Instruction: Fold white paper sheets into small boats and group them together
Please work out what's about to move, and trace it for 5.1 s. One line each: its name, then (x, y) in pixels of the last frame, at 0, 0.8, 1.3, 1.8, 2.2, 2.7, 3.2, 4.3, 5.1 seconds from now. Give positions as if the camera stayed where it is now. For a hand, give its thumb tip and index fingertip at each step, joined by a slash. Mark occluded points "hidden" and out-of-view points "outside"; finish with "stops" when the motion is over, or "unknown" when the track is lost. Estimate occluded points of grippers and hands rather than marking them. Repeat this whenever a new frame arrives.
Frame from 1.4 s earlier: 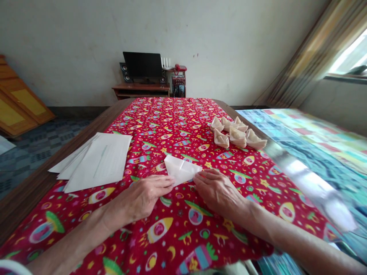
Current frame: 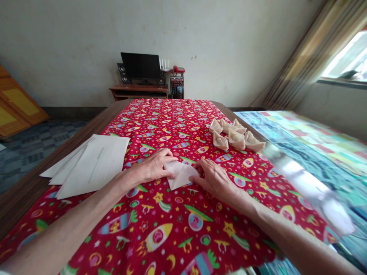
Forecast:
left hand: (174, 174)/(179, 162) (173, 174)/(175, 163) (175, 174)/(178, 159) (173, 173)/(178, 158) (175, 170)/(179, 158) (172, 166)/(170, 170) (159, 174)/(173, 172) (169, 188)/(175, 171) (175, 170)/(176, 158)
right hand: (193, 178)/(198, 172) (194, 169)/(195, 170) (191, 168)/(187, 160) (192, 166)/(189, 164) (186, 171)/(188, 165) (190, 167)/(191, 170) (192, 178)/(189, 177) (197, 189)/(190, 174) (194, 176)/(193, 178)

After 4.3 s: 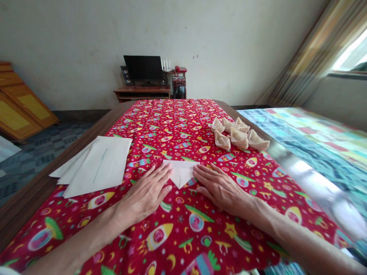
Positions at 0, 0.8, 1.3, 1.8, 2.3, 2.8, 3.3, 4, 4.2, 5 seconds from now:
folded white paper: (180, 172) (180, 172) (182, 173) (185, 163) stops
left hand: (170, 188)/(176, 172) (177, 170)/(177, 158) (174, 171)/(174, 167) (175, 164)/(178, 165) (173, 173)/(173, 176) (171, 167)/(166, 173) (171, 168)/(175, 162) (192, 186)/(196, 171) (186, 187)/(191, 171) (177, 174)/(183, 163)
right hand: (198, 190)/(191, 174) (195, 176)/(195, 178) (194, 170)/(189, 150) (196, 165)/(196, 167) (199, 174)/(200, 178) (199, 166)/(204, 170) (199, 167)/(204, 171) (195, 180)/(185, 170) (200, 181)/(189, 175) (191, 173)/(190, 173)

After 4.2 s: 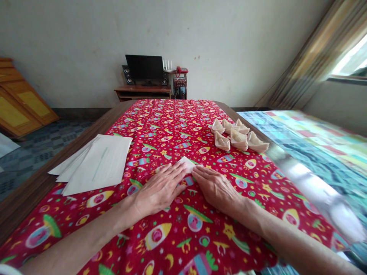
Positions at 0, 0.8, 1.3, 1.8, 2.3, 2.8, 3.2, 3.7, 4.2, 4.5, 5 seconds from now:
folded white paper: (186, 165) (183, 165) (180, 164) (179, 158) (178, 165) (182, 170) (183, 174) (184, 177) stops
left hand: (185, 187)/(191, 171) (176, 173)/(182, 163) (176, 167)/(181, 156) (179, 161)/(160, 140) (174, 163)/(178, 155) (175, 166)/(180, 165) (175, 175)/(186, 170) (176, 178)/(186, 171) (178, 185)/(184, 186) (179, 184)/(181, 184) (176, 187)/(186, 175)
right hand: (199, 181)/(188, 175) (190, 173)/(190, 173) (186, 167)/(187, 169) (189, 159)/(188, 161) (188, 161)/(184, 160) (189, 164)/(189, 166) (191, 172)/(185, 170) (194, 175)/(186, 171) (193, 175)/(186, 170) (196, 179)/(193, 180) (198, 182)/(191, 180)

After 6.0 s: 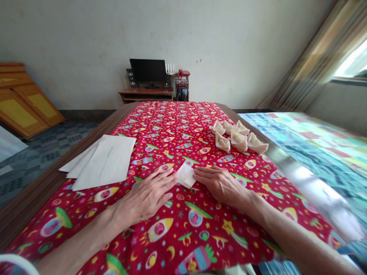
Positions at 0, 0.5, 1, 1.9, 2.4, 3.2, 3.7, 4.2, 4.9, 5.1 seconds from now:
folded white paper: (185, 175) (186, 173) (186, 175) (188, 176) (186, 176) (185, 175) (187, 175) (191, 168) (186, 177) (186, 177)
left hand: (172, 194)/(180, 181) (181, 181)/(185, 179) (177, 173)/(176, 178) (183, 178)/(191, 171) (182, 188)/(190, 175) (172, 171)/(172, 174) (184, 165)/(181, 174) (182, 168)/(179, 151) (181, 180)/(187, 178) (178, 181)/(186, 175)
right hand: (203, 183)/(191, 177) (196, 180)/(191, 181) (194, 172)/(194, 174) (191, 169)/(196, 172) (192, 182)/(185, 177) (197, 182)/(193, 180) (184, 178)/(183, 165) (195, 159)/(192, 156) (192, 174)/(191, 173) (198, 179)/(187, 179)

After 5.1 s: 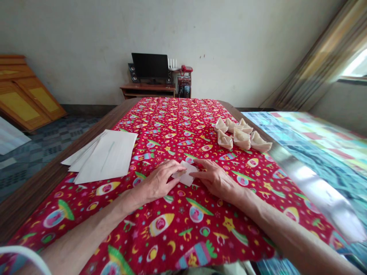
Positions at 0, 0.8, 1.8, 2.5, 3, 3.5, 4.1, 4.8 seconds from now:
left hand: (179, 177)/(188, 171) (179, 182)/(183, 183) (176, 173)/(172, 176) (175, 172)/(172, 176) (175, 180)/(191, 171) (167, 183)/(187, 173) (158, 185)/(178, 177) (182, 171)/(186, 167)
right hand: (199, 176)/(189, 176) (198, 181)/(189, 175) (192, 167)/(196, 170) (190, 167)/(194, 169) (190, 166)/(196, 167) (201, 177)/(190, 170) (203, 177)/(192, 171) (187, 171)/(188, 173)

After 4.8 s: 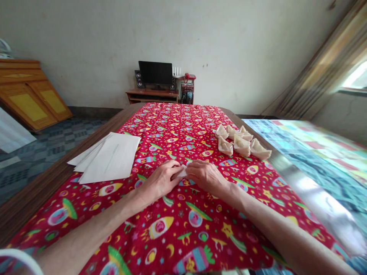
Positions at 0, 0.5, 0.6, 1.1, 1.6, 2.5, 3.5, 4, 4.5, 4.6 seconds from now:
folded white paper: (183, 172) (183, 172) (183, 172) (183, 169) (185, 172) (184, 179) stops
left hand: (182, 175)/(187, 171) (182, 172)/(186, 168) (183, 171)/(186, 167) (184, 170)/(181, 152) (178, 172)/(189, 161) (180, 183)/(182, 184) (180, 183)/(181, 184) (178, 177)/(177, 181) (179, 175)/(175, 179) (180, 176)/(175, 179)
right hand: (187, 175)/(188, 177) (188, 176)/(189, 177) (189, 175)/(189, 176) (187, 171)/(189, 174) (191, 170)/(192, 173) (193, 182)/(187, 175) (194, 182)/(192, 184) (192, 178)/(193, 181) stops

